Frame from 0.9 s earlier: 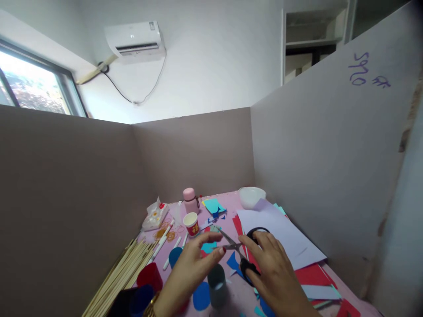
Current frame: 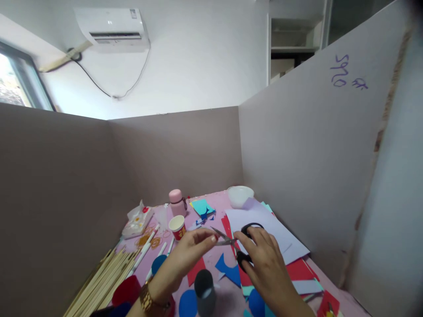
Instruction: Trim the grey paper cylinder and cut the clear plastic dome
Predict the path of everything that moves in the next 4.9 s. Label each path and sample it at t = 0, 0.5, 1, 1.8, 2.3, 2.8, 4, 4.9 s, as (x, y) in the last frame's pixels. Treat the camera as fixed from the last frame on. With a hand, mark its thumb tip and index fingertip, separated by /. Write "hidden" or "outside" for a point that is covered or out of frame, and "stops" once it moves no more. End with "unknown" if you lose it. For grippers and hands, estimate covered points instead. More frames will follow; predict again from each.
black-handled scissors: (235, 241) (233, 248) (231, 253) (228, 254) (224, 255) (224, 257) (225, 256) (225, 252)
left hand: (218, 235)/(220, 241) (222, 249)/(224, 255) (217, 256)/(217, 258) (214, 237)/(215, 237) (214, 244)/(220, 233) (213, 241)/(218, 240) (213, 238)/(217, 231) (209, 226)/(211, 228)
right hand: (252, 254)/(233, 236) (252, 254)/(230, 240) (253, 252)/(228, 245) (225, 272)/(215, 251) (235, 274)/(212, 266) (229, 277)/(211, 271) (223, 271)/(211, 261) (224, 258)/(213, 255)

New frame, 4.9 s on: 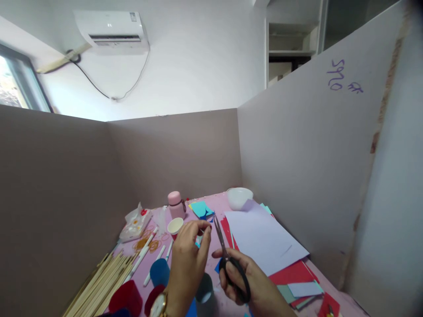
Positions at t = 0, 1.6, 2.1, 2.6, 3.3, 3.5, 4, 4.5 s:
black-handled scissors: (225, 254) outside outside outside outside outside outside outside
left hand: (209, 228)/(210, 230) outside outside outside outside outside outside outside

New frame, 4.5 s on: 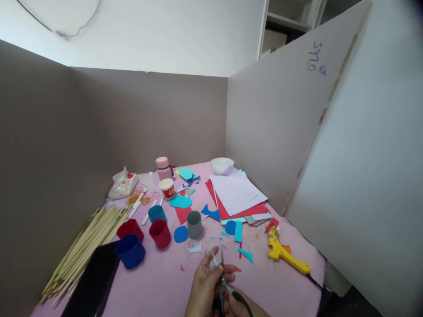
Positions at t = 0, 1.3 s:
black-handled scissors: (223, 283) (218, 291)
right hand: (221, 295)/(203, 298) (221, 313)/(201, 315)

